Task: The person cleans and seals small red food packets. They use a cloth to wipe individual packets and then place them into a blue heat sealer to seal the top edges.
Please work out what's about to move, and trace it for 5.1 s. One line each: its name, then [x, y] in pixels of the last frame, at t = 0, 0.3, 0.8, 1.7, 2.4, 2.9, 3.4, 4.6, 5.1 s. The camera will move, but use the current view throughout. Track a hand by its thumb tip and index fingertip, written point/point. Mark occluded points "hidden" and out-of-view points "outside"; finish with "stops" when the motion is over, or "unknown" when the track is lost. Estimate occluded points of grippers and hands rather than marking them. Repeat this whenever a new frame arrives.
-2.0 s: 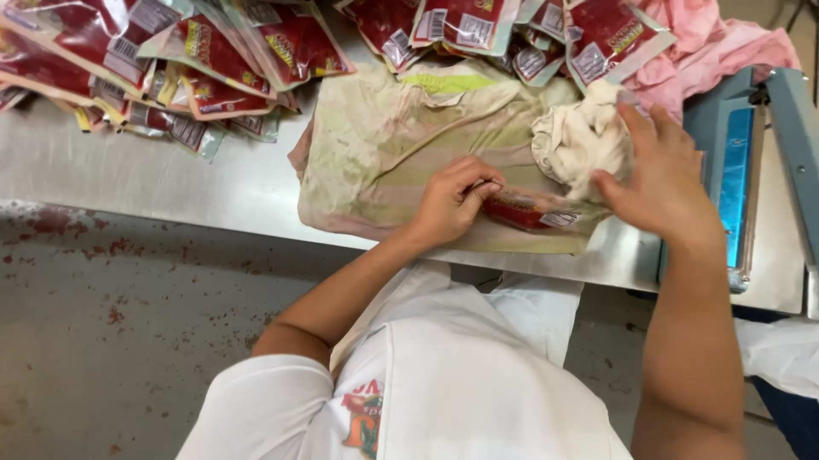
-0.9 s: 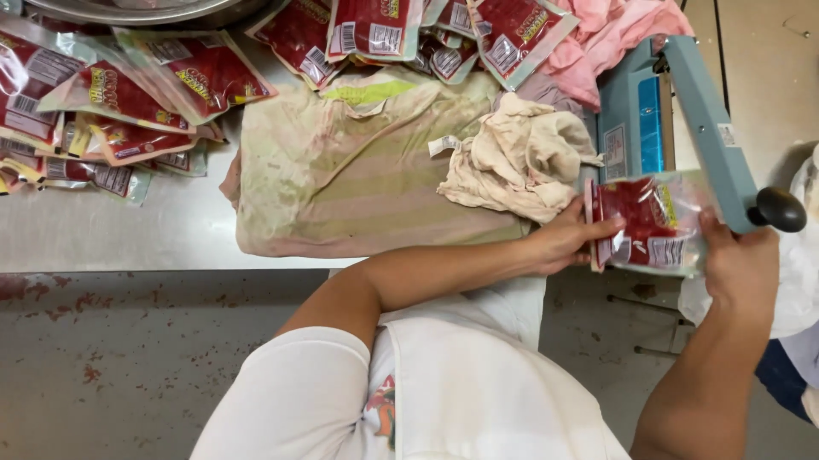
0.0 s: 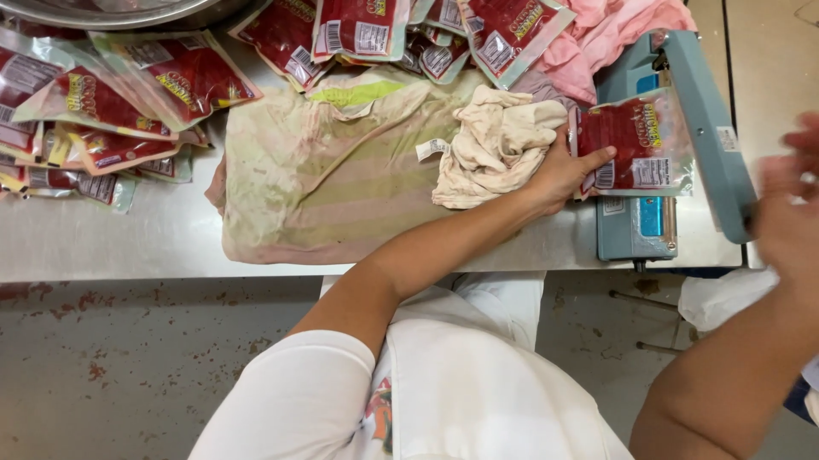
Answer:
red food packet: [632, 146] [625, 146] [624, 144] [615, 146] [620, 141] [622, 143] [448, 146] [377, 150] [361, 206]
cream wiping cloth: [496, 148] [496, 148] [496, 148] [496, 148] [496, 148] [496, 148] [496, 148] [390, 201] [365, 165]
blue heat sealer arm with black knob: [705, 131] [698, 132] [697, 127] [675, 138] [682, 136] [688, 134] [691, 136] hidden hidden
left hand: [613, 149]/[588, 126] [612, 144]/[585, 121] [610, 134]/[602, 131] [601, 146]/[592, 129] [596, 140]/[595, 126] [614, 148]/[601, 122] [422, 163]/[426, 96] [334, 191]/[325, 195] [331, 195]/[325, 199]

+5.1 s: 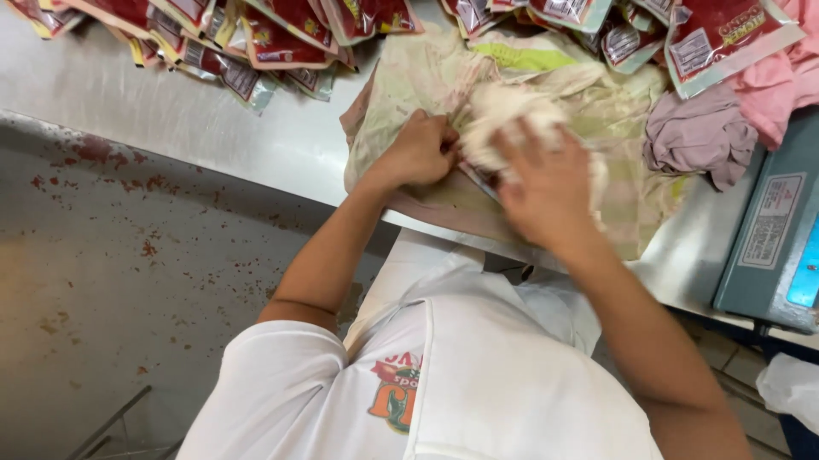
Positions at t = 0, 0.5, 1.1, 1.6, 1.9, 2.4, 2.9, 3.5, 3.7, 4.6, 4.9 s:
red food packet: [484, 176] [505, 157] [522, 155] [502, 157] [519, 156] [522, 147] [510, 136] [514, 135] [513, 133] [518, 134] [516, 141]
cream wiping cloth: [522, 138] [552, 144] [626, 179] [560, 126] [621, 169] [638, 200] [638, 197] [638, 200] [638, 198] [605, 215] [604, 218]
left hand: [458, 156]/[449, 158] [459, 159]/[448, 165] [466, 156]/[451, 166] [474, 127]/[467, 137] [479, 125]/[472, 134] [493, 114]/[487, 113] [510, 198]/[516, 192] [514, 189]/[518, 184] [501, 197]/[513, 192] [530, 190]/[519, 193] [509, 207]/[513, 207]
right hand: [514, 179]/[509, 140] [530, 132]/[538, 103] [592, 197]/[593, 159] [525, 140]/[524, 116] [589, 176]/[597, 152] [613, 233]/[610, 206] [586, 214]/[593, 187] [577, 216]/[594, 188] [588, 216]/[595, 189] [554, 219]/[538, 196] [550, 225]/[526, 208]

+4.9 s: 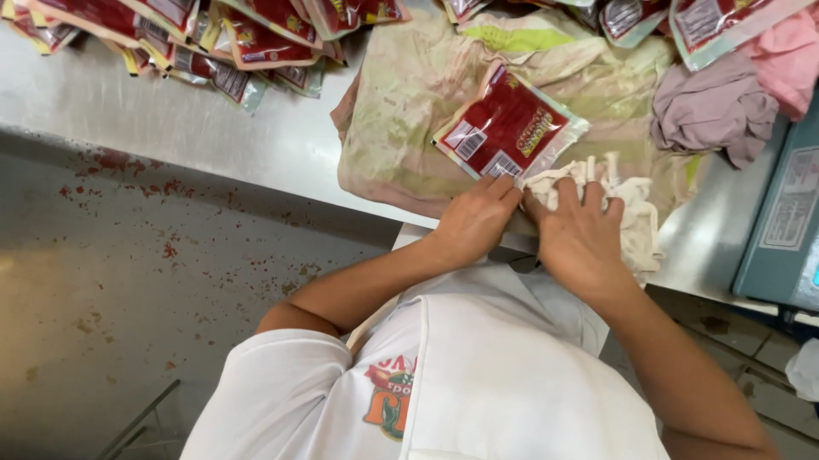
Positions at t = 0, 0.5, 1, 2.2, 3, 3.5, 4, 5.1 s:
red food packet: [509, 125] [502, 128] [502, 128] [509, 133] outside stops
cream wiping cloth: [604, 202] [626, 185] [620, 194] [589, 182] [615, 198] [615, 197] [728, 160] [742, 164]
left hand: [506, 195]/[511, 194] [553, 167]/[573, 150] [634, 182]/[658, 142] [440, 124]/[437, 132] unknown
right hand: [551, 211]/[525, 195] [653, 147]/[664, 113] [675, 131]/[667, 141] [581, 166]/[582, 132] [614, 176]/[620, 148] [637, 172]/[641, 142] [714, 150]/[737, 114] [655, 179]/[657, 189]

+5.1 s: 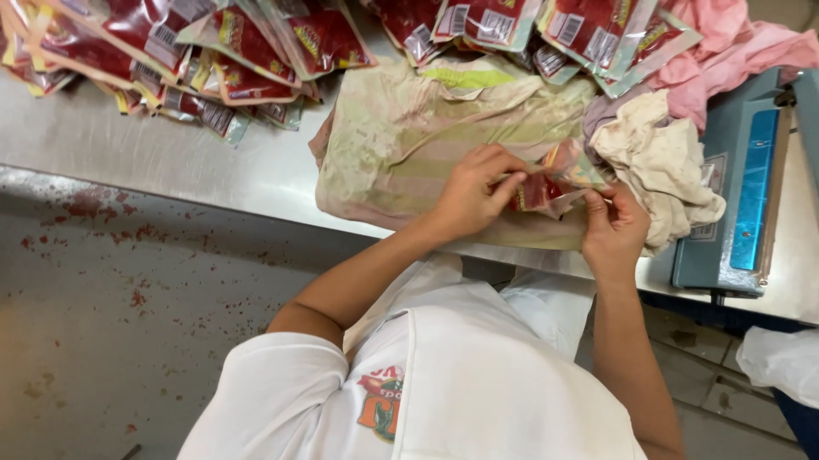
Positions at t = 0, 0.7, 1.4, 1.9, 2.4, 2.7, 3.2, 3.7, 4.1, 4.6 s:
red food packet: [558, 183] [547, 205] [550, 190] hidden hidden hidden [544, 199] [539, 194] [534, 190] [556, 197]
cream wiping cloth: [657, 166] [657, 166] [643, 177] [556, 147] [516, 191] [534, 206] [592, 219] [498, 166] [571, 204] [575, 109]
left hand: [523, 173]/[525, 165] [500, 168]/[507, 173] [512, 160]/[509, 157] [524, 167]/[523, 157] [520, 174]/[515, 185] [525, 179]/[530, 181] [520, 171]/[521, 174] [525, 174]/[526, 173] [524, 177]/[524, 177] [519, 172]/[521, 171]
right hand: [592, 187]/[595, 195] [594, 210]/[597, 215] [665, 172]/[673, 136] [545, 186]/[585, 89] [523, 205]/[531, 177] [557, 214]/[557, 187] [631, 228]/[626, 194] [513, 218]/[516, 134] [616, 218]/[609, 185] [610, 196]/[627, 147]

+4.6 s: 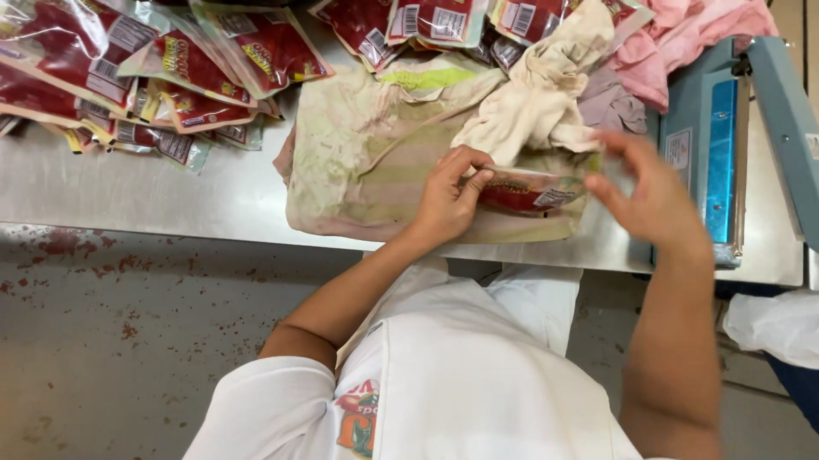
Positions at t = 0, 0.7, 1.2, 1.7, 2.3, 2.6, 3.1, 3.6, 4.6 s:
red food packet: [527, 193] [525, 199] [534, 199] [667, 256] [699, 156] [699, 150] [683, 151] stops
blue heat sealer arm with black knob: [791, 128] [791, 128] [791, 128] [791, 128] [791, 128] outside [800, 114] [793, 114] [778, 134]
left hand: [487, 172]/[490, 171] [487, 179]/[480, 195] [502, 185]/[490, 139] [616, 250]/[626, 257] [673, 160]/[658, 137] [668, 154]/[653, 128] [669, 152]/[649, 131] [670, 154]/[651, 131] [667, 144]/[656, 130]
right hand: [580, 187]/[593, 136] [569, 203]/[569, 208] [572, 194]/[574, 198] [729, 259]/[720, 267] [771, 166]/[774, 182] outside [779, 239]/[777, 216] [780, 234]/[779, 218] [785, 241]/[764, 235]

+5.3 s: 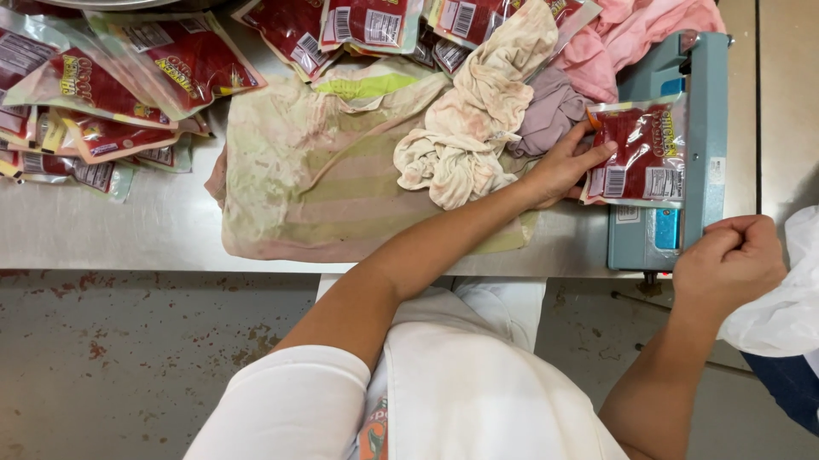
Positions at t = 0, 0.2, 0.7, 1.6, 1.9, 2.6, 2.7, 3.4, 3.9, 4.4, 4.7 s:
red food packet: [636, 153] [635, 153] [592, 143] [439, 190] [408, 194] [419, 203] [440, 152] [393, 194] [428, 175] [440, 174] [442, 170]
cream wiping cloth: [471, 115] [471, 115] [471, 115] [488, 167] [453, 176] [468, 160] [460, 197] [460, 167] [499, 200] [566, 207] [567, 217]
blue heat sealer arm with black knob: [708, 146] [706, 147] [730, 146] hidden hidden hidden hidden hidden hidden hidden hidden
left hand: [612, 143]/[609, 125] [615, 144]/[610, 123] [561, 142]/[560, 91] [403, 180]/[379, 176] [387, 187]/[383, 188] [377, 183]/[377, 189] [375, 181]/[376, 189] [373, 187]/[371, 197] [374, 186]/[373, 197] [474, 251]/[463, 217] [449, 223]/[457, 214]
right hand: [734, 246]/[715, 238] [736, 246]/[716, 234] [803, 194]/[801, 184] [504, 163]/[534, 135] [420, 181]/[423, 156] [435, 150]/[444, 123] [407, 213]/[416, 184] [404, 176]/[398, 159] [458, 231]/[461, 205] [493, 205]/[522, 156] [524, 205]/[523, 187]

